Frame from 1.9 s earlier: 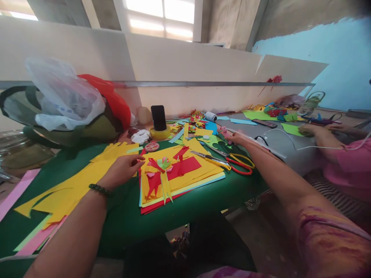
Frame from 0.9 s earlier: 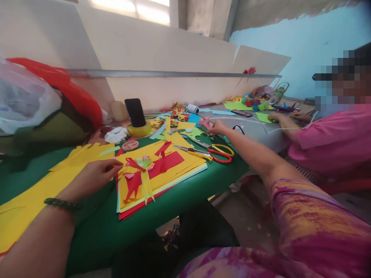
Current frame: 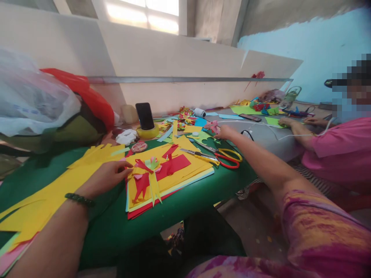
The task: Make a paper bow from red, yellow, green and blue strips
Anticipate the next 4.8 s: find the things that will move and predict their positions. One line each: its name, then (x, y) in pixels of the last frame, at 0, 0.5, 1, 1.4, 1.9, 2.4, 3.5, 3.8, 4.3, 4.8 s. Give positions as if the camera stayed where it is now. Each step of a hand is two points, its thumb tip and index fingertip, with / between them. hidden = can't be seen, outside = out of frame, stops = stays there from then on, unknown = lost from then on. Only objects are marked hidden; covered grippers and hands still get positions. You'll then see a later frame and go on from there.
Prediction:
looped red paper strip: (170, 151) (169, 155) (168, 160) (164, 154) (138, 159) (138, 163) (142, 166) stops
left hand: (135, 167)/(133, 170) (132, 162)/(130, 165) (133, 162)/(133, 166) (139, 160)/(138, 161) (141, 159)/(133, 161) (133, 157)/(127, 156) (138, 164)/(135, 164) (138, 164)/(136, 164) (141, 162)/(136, 163) (136, 163)/(135, 166)

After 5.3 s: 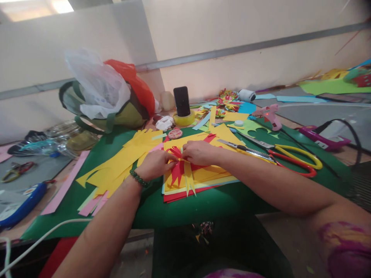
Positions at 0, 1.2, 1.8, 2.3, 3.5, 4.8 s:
left hand: (176, 163)/(178, 163) (172, 163)/(177, 163) (162, 148)/(168, 146) (165, 141)/(159, 150) (160, 140)/(156, 143) (145, 136)/(144, 138)
right hand: (186, 157)/(184, 162) (188, 156)/(186, 160) (189, 155)/(185, 158) (194, 125)/(191, 119) (216, 97)/(213, 98) (207, 112)/(204, 110)

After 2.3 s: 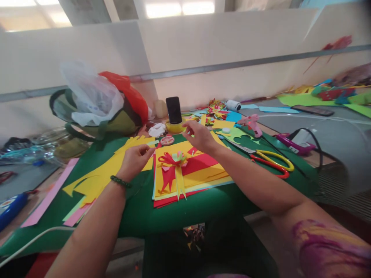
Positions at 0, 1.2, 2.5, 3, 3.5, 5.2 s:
left hand: (156, 148)/(151, 157) (152, 147)/(148, 150) (138, 143)/(136, 145) (138, 146)/(136, 149) (139, 142)/(137, 144) (134, 140)/(126, 137)
right hand: (185, 132)/(182, 127) (204, 109)/(201, 109) (196, 122)/(193, 120) (195, 123)/(191, 122) (207, 110)/(206, 106) unknown

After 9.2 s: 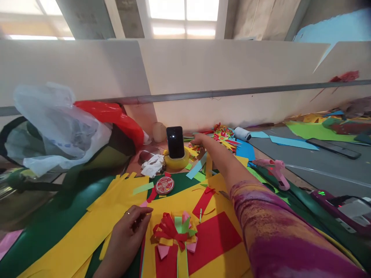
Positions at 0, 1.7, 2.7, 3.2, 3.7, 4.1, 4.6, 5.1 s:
blue-green paper strip: (188, 138) hidden (203, 143) stops
left hand: (151, 214)/(152, 213) (145, 209)/(147, 206) (149, 211)/(149, 211) stops

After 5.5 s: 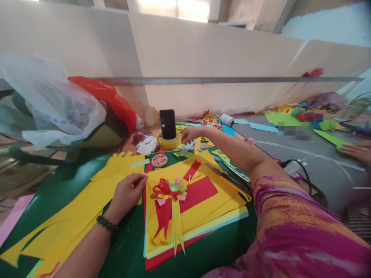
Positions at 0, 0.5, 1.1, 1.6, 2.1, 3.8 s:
light blue paper strip: (188, 146) hidden hidden (169, 154) stops
light green paper strip: (182, 152) (181, 145) (182, 137) (181, 156) stops
right hand: (184, 148)/(183, 146) (186, 150)/(188, 146) (180, 136)/(184, 135) (204, 143)/(205, 139) (192, 132)/(191, 130) (193, 113)/(195, 113)

